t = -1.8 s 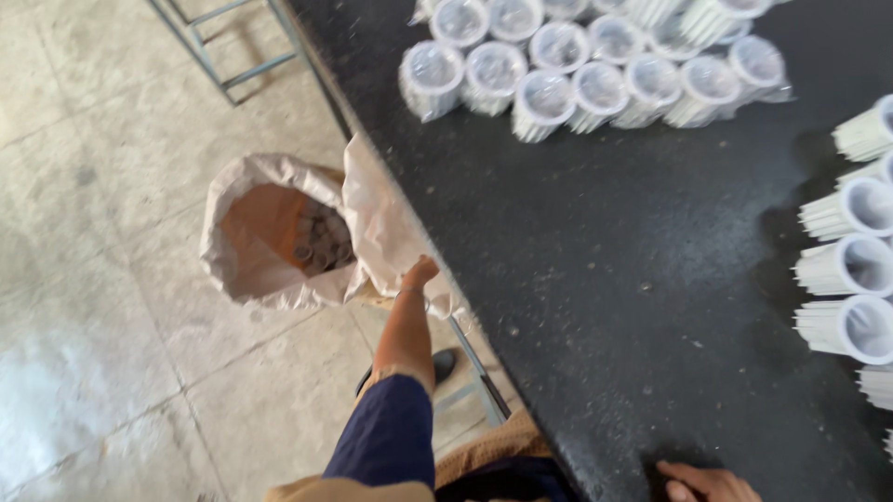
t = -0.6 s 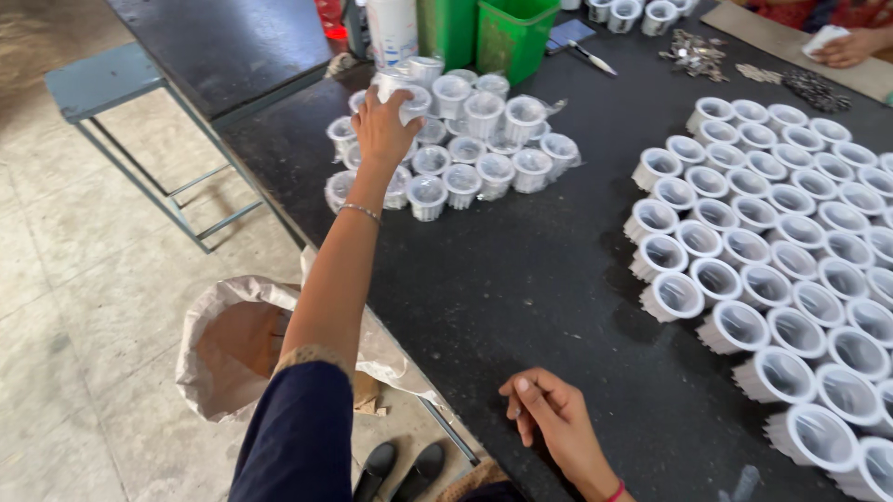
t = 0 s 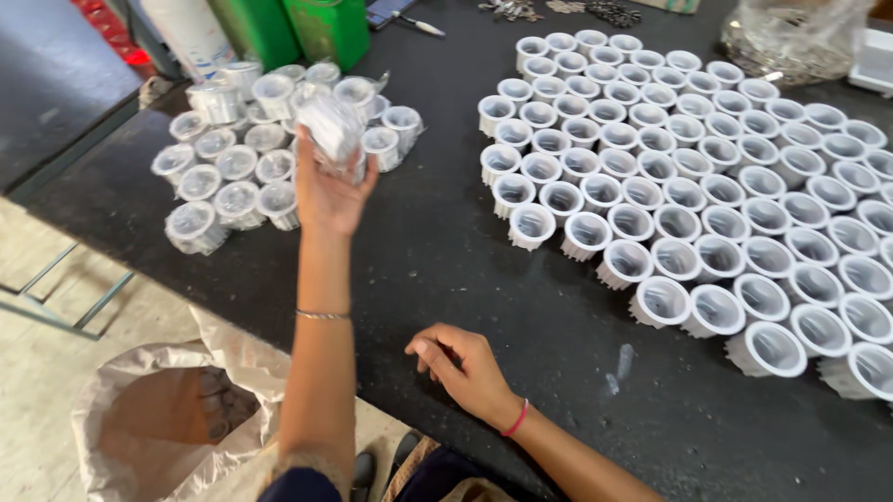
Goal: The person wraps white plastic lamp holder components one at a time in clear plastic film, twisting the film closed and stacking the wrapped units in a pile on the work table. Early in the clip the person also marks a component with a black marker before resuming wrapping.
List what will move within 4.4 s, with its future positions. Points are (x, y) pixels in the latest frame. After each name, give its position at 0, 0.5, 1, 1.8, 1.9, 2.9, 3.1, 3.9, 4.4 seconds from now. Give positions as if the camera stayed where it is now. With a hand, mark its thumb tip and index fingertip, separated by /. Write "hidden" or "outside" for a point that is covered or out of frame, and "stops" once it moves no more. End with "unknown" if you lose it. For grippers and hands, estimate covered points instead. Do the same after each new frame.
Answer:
white plastic lamp holder: (329, 125) (456, 231) (488, 256) (461, 254) (457, 258) (449, 265) (456, 266) (449, 240) (482, 255)
clear plastic wrapper: (331, 128) (457, 239) (491, 256) (482, 259) (485, 261) (493, 267) (502, 263) (487, 238) (519, 273)
left hand: (297, 132)/(320, 122) (445, 188)/(463, 206) (484, 208)/(491, 225) (467, 196)/(462, 218) (464, 197)/(468, 220) (462, 210)/(459, 237) (467, 209)/(471, 234) (438, 188)/(448, 211) (494, 211)/(476, 232)
right hand: (423, 341)/(415, 349) (492, 278)/(494, 265) (496, 269)/(501, 261) (514, 260)/(519, 257) (517, 258)/(522, 258) (535, 247)/(534, 245) (546, 246)/(555, 241) (497, 278)/(500, 266) (499, 273)/(498, 260)

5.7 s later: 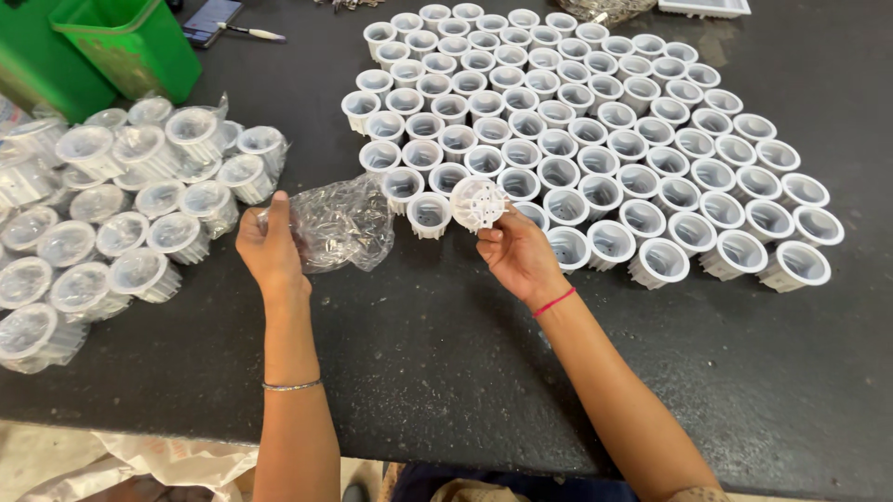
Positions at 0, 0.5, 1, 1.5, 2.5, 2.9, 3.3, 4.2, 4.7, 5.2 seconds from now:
white plastic lamp holder: (477, 204) (525, 212) (720, 287) (700, 276) stops
clear plastic wrapper: (339, 224) (331, 223) (329, 228) (317, 214) (265, 251) (103, 467) hidden hidden hidden hidden
left hand: (279, 195)/(280, 220) (271, 197)/(269, 222) (275, 197)/(270, 212) (264, 197)/(258, 205) (261, 293)/(269, 268) (69, 497)/(76, 489) (256, 364)/(227, 375) (212, 382)/(212, 377) outside (163, 147)/(130, 129)
right hand: (497, 213)/(490, 199) (557, 205)/(543, 214) (715, 311)/(714, 293) (737, 295)/(734, 272) (432, 362)/(415, 359) (434, 349)/(421, 347) (461, 338)/(450, 340) (469, 345)/(460, 347) (432, 359)/(423, 355) (417, 365)/(409, 362)

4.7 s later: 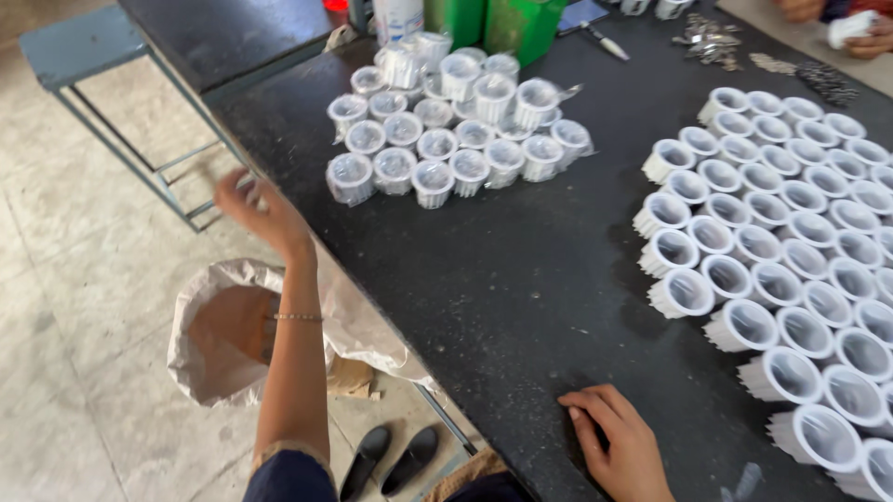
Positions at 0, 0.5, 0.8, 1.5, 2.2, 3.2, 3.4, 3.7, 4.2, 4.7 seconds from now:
film-wrapped white lamp holder: (493, 96) (484, 95) (501, 95) (592, 235) (560, 209) (584, 190) stops
left hand: (267, 179)/(246, 162) (497, 97)/(489, 73) (500, 87)/(472, 78) (582, 199)/(598, 207) (547, 180)/(564, 184) (572, 161)/(577, 158) (569, 162)/(576, 159) (573, 160)/(579, 159) stops
right hand: (575, 412)/(568, 401) (566, 408)/(560, 398) (562, 408)/(555, 398) (562, 413)/(555, 403) (560, 412)/(553, 403) (689, 293)/(687, 261) (681, 297)/(677, 262) (677, 296)/(670, 270) (666, 305)/(661, 275) (682, 290)/(662, 265)

